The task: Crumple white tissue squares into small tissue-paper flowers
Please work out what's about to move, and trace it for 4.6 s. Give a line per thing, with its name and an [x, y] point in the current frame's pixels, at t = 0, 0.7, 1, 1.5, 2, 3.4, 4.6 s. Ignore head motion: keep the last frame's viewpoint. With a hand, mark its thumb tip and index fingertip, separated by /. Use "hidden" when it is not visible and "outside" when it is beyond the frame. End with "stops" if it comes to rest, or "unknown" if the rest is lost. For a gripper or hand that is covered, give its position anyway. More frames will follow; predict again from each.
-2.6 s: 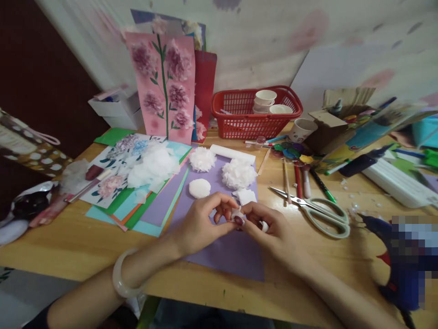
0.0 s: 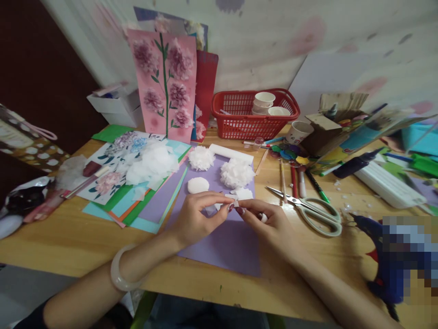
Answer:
white tissue square: [233, 203] [232, 201] [238, 206] [230, 200] [233, 207] [244, 197] [248, 210]
left hand: [228, 207]/[236, 204] [219, 198]/[228, 184] [235, 218]/[243, 205] [220, 193]/[223, 191] [223, 206]/[236, 207] [214, 185]/[213, 180] [254, 221]/[243, 213]
right hand: [238, 209]/[229, 207] [240, 209]/[235, 209] [239, 208]/[235, 212] [238, 209]/[239, 217] [239, 208]/[237, 212] [246, 200]/[240, 207] [246, 200]/[251, 206]

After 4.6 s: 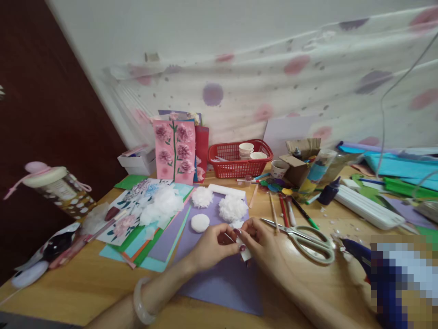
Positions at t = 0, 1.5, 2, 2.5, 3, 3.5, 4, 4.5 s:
white tissue square: [240, 238] [234, 225] [233, 226] [234, 228] [232, 231] stops
left hand: [246, 247]/[237, 242] [222, 232]/[221, 218] [222, 230]/[222, 215] [223, 233]/[224, 213] [225, 230]/[222, 212] [224, 230]/[222, 216] [225, 228]/[222, 217] [229, 237]/[230, 229]
right hand: [235, 227]/[243, 235] [235, 230]/[233, 242] [239, 227]/[230, 239] [238, 230]/[235, 236] [237, 234]/[233, 238] [234, 233]/[230, 245] stops

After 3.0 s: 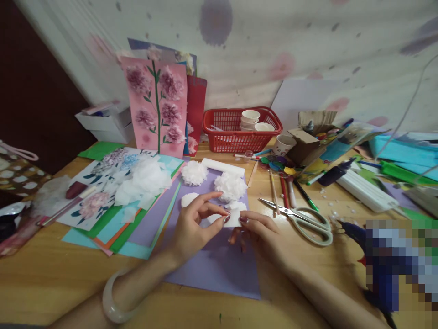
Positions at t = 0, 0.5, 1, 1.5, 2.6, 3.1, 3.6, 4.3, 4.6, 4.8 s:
left hand: [226, 217]/[221, 195] [224, 217]/[222, 200] [225, 215]/[221, 201] [230, 225]/[232, 215] [222, 215]/[219, 205] [225, 220]/[230, 225] [220, 214]/[221, 217] [230, 225]/[238, 219] [226, 220]/[229, 218] [225, 219]/[221, 221]
right hand: [240, 221]/[234, 225] [237, 222]/[231, 234] [238, 221]/[233, 234] [233, 223]/[234, 234] [233, 228]/[237, 230] [242, 219]/[234, 218] [238, 220]/[238, 223] [241, 223]/[236, 227] [242, 225]/[232, 225] [241, 227]/[233, 227]

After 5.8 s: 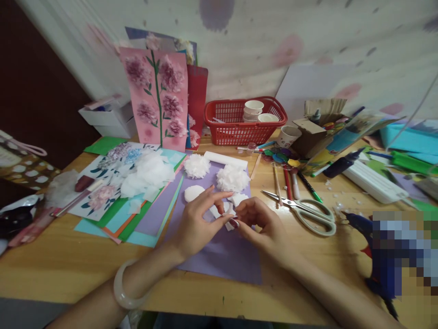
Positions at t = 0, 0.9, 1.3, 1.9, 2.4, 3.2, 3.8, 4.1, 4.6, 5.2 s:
white tissue square: [231, 212] [234, 216] [233, 211] [232, 212] [232, 212] [238, 202] [235, 207] [237, 208] [239, 208] [240, 210]
left hand: [229, 211]/[233, 196] [239, 226]/[242, 208] [228, 213]/[230, 203] [228, 212]/[229, 200] [227, 210]/[227, 194] [208, 195]/[214, 198] [228, 215]/[240, 206] [227, 220]/[242, 204] [232, 212]/[238, 207] [231, 212]/[238, 212]
right hand: [234, 222]/[237, 217] [239, 219]/[239, 229] [235, 217]/[234, 224] [235, 218]/[234, 223] [236, 214]/[236, 219] [246, 203]/[248, 209] [242, 208]/[238, 213] [239, 212]/[237, 212] [241, 214]/[239, 216] [243, 216]/[240, 216]

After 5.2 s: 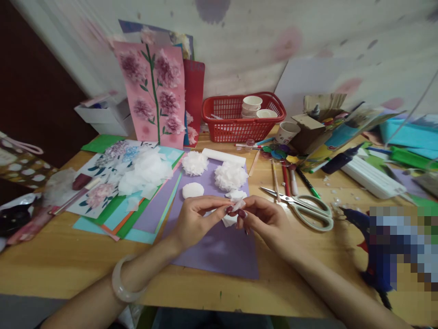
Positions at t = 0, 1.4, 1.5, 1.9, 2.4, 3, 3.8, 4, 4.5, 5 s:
white tissue square: [237, 206] [234, 206] [234, 206] [236, 203] [234, 205] [238, 192] [236, 208] [237, 198] [235, 199] [230, 208]
thin white tissue layer: hidden hidden hidden hidden hidden [216, 186] [225, 203] [175, 175] hidden hidden
left hand: [228, 208]/[235, 207] [232, 213]/[228, 213] [232, 214]/[229, 214] [231, 213]/[231, 209] [227, 209]/[232, 205] [208, 187]/[205, 178] [224, 204]/[219, 190] [174, 179]/[166, 168] [234, 206]/[234, 194] [224, 202]/[226, 205]
right hand: [239, 211]/[237, 212] [237, 208]/[233, 209] [236, 209]/[233, 211] [237, 211]/[236, 214] [238, 208]/[234, 211] [248, 199]/[247, 202] [242, 206]/[235, 213] [235, 210]/[236, 210] [238, 201]/[241, 208] [240, 201]/[237, 207]

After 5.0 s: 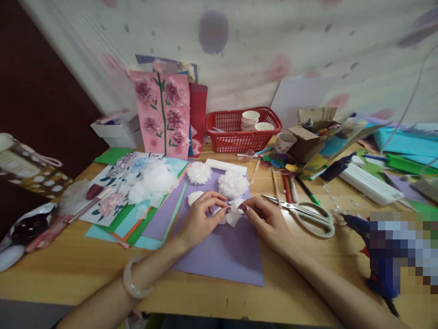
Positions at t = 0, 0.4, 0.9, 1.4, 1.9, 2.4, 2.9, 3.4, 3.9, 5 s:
white tissue square: [233, 215] [235, 221] [243, 202] [237, 207] [234, 212] [234, 212] [233, 212] [232, 211] [233, 212] [233, 216]
left hand: [228, 209]/[229, 212] [236, 214]/[223, 218] [236, 214]/[235, 222] [226, 214]/[225, 218] [225, 221]/[226, 228] [228, 219]/[224, 206] [221, 204]/[218, 199] [216, 196]/[210, 193] [225, 216]/[237, 211] [223, 215]/[238, 212]
right hand: [243, 208]/[240, 214] [240, 215]/[241, 222] [252, 201]/[252, 206] [243, 210]/[245, 217] [241, 214]/[238, 218] [242, 214]/[236, 218] [240, 213]/[235, 218] [240, 213]/[238, 220] [239, 215]/[232, 219] [239, 217]/[236, 221]

